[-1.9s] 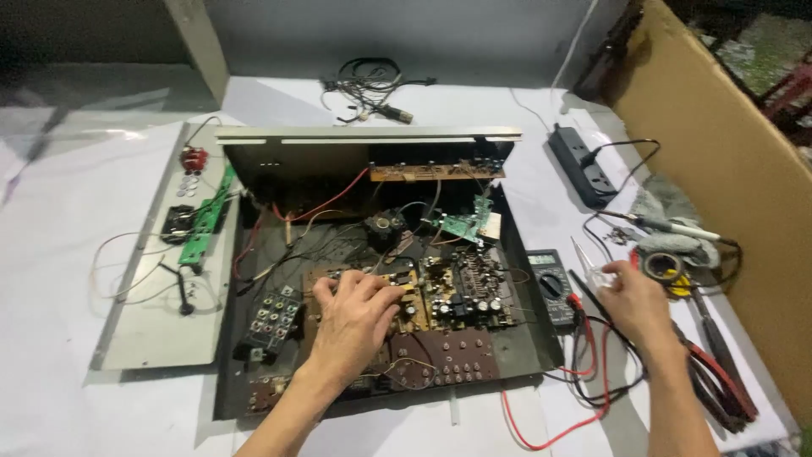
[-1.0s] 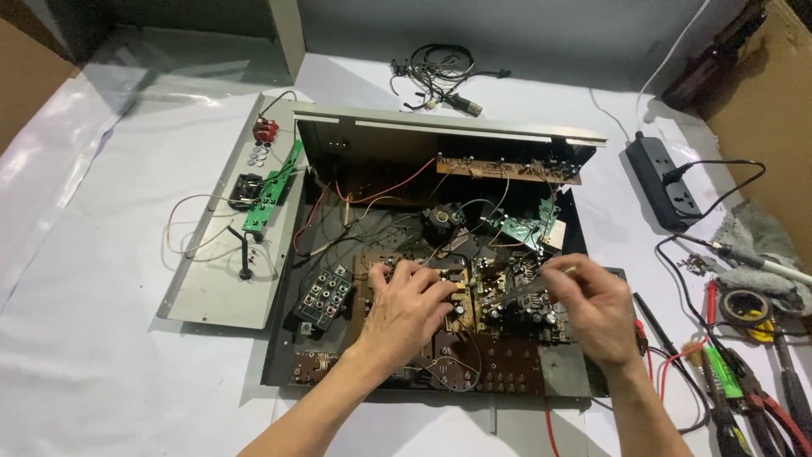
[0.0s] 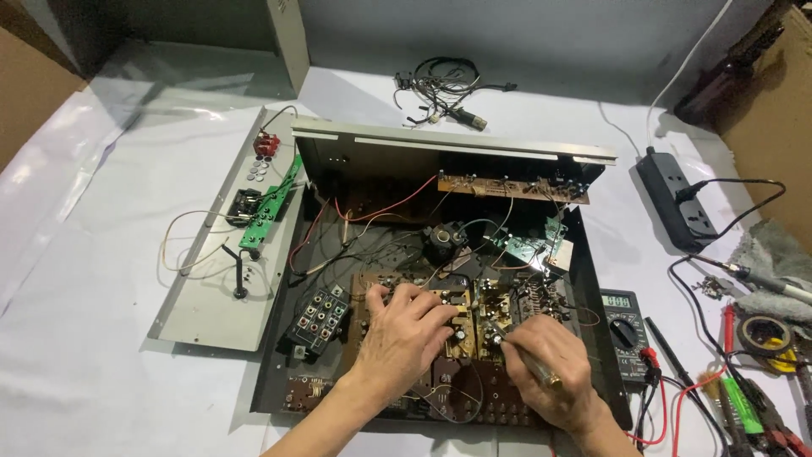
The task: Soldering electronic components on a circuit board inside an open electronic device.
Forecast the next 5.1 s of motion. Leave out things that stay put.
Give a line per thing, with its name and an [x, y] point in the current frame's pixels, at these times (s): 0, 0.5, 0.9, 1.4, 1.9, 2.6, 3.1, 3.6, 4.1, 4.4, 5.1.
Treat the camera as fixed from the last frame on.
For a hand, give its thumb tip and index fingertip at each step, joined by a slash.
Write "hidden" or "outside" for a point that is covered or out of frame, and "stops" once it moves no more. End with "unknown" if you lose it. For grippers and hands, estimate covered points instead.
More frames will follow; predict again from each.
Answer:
clear-handled tester screwdriver: [523, 354] [511, 370] [539, 354] [541, 352] [534, 349] [534, 352] [545, 350] [546, 349] [544, 343] [543, 343] [533, 347]
right hand: [503, 343]/[505, 345] [489, 351]/[494, 350] [513, 339]/[512, 337] [517, 337]/[516, 341] [513, 336]/[513, 339] [508, 338]/[507, 346] [523, 334]/[520, 341] [523, 332]/[521, 340] [520, 327]/[518, 339] [519, 329]/[519, 340] [509, 335]/[510, 336]

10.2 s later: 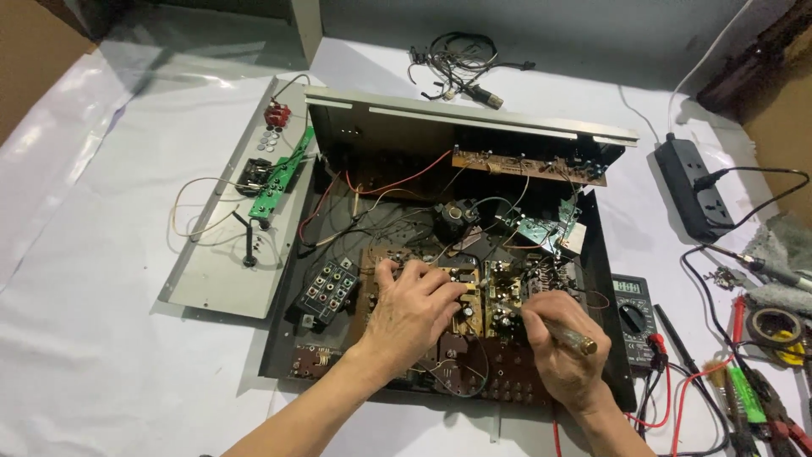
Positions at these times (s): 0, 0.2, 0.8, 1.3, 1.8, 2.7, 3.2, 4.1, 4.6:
clear-handled tester screwdriver: [551, 328] [540, 325] [531, 325] [538, 326] [531, 323] [535, 320] [531, 321] [529, 337] [531, 330]
left hand: [454, 305]/[463, 287] [454, 306]/[461, 288] [456, 308]/[462, 288] [454, 307]/[462, 286] [463, 312]/[460, 302] [465, 314]/[460, 306] [466, 314]/[459, 310] [454, 347]/[450, 313] [454, 346]/[453, 308]
right hand: [526, 313]/[523, 319] [519, 314]/[516, 319] [508, 320]/[504, 317] [516, 317]/[510, 318] [514, 317]/[505, 320] [519, 312]/[508, 319] [516, 313]/[505, 319] [510, 331]/[502, 321] [518, 327]/[507, 316]

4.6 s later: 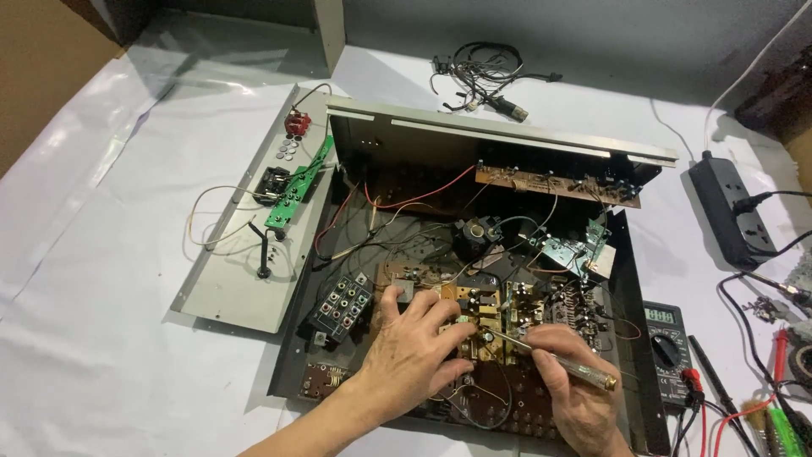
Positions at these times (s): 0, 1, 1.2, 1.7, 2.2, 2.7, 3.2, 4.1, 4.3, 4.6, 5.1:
clear-handled tester screwdriver: [553, 358] [550, 353] [554, 354] [543, 362] [548, 359] [552, 352] [549, 354] [600, 346] [606, 346] [599, 347] [596, 353]
right hand: [540, 354]/[528, 340] [534, 352]/[525, 339] [536, 350]/[526, 340] [523, 366]/[514, 347] [527, 358]/[518, 346] [533, 348]/[523, 339] [530, 352]/[519, 338] [587, 340]/[573, 337] [590, 332]/[573, 337] [585, 335]/[569, 342] [570, 338]/[563, 343]

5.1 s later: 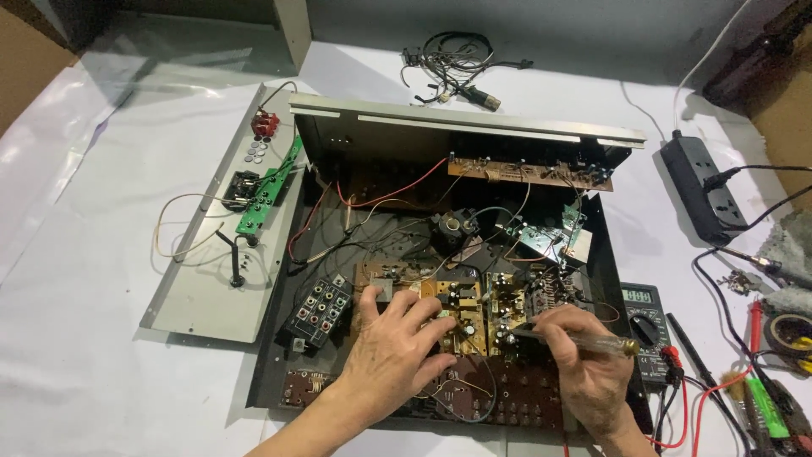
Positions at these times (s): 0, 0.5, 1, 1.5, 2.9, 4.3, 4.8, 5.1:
clear-handled tester screwdriver: [575, 340] [562, 341] [565, 341] [565, 342] [550, 353] [546, 352] [549, 350] [554, 351]
right hand: [549, 327]/[543, 333] [534, 331]/[527, 335] [538, 330]/[529, 332] [540, 333]/[531, 335] [522, 343]/[518, 345] [514, 347]/[511, 343] [519, 343]/[515, 346] [522, 340]/[518, 345]

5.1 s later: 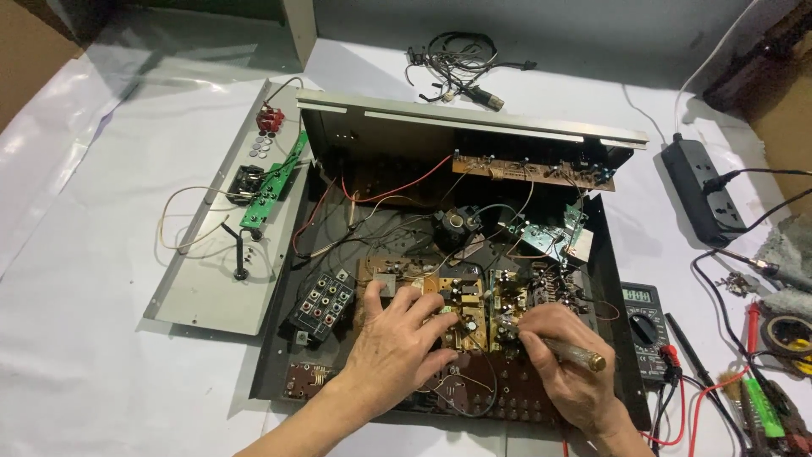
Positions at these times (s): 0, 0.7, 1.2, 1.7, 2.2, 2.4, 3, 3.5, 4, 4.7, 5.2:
clear-handled tester screwdriver: [556, 345] [530, 356] [532, 363] [519, 364] [504, 393] [509, 387] [510, 384] [513, 382] [512, 382] [519, 379] [543, 342]
left hand: [453, 358]/[452, 318] [451, 354]/[449, 320] [447, 356]/[441, 323] [439, 357]/[438, 322] [439, 357]/[436, 322] [439, 355]/[436, 322] [440, 355]/[436, 326] [433, 355]/[429, 330] [433, 353]/[429, 330] [438, 355]/[431, 328] [448, 362]/[444, 307]
right hand: [524, 335]/[520, 340] [509, 355]/[503, 351] [510, 366]/[505, 357] [504, 369]/[494, 352] [471, 389]/[476, 377] [483, 384]/[484, 376] [488, 386]/[484, 376] [491, 384]/[487, 369] [488, 387]/[484, 372] [498, 377]/[490, 365] [526, 340]/[522, 327]

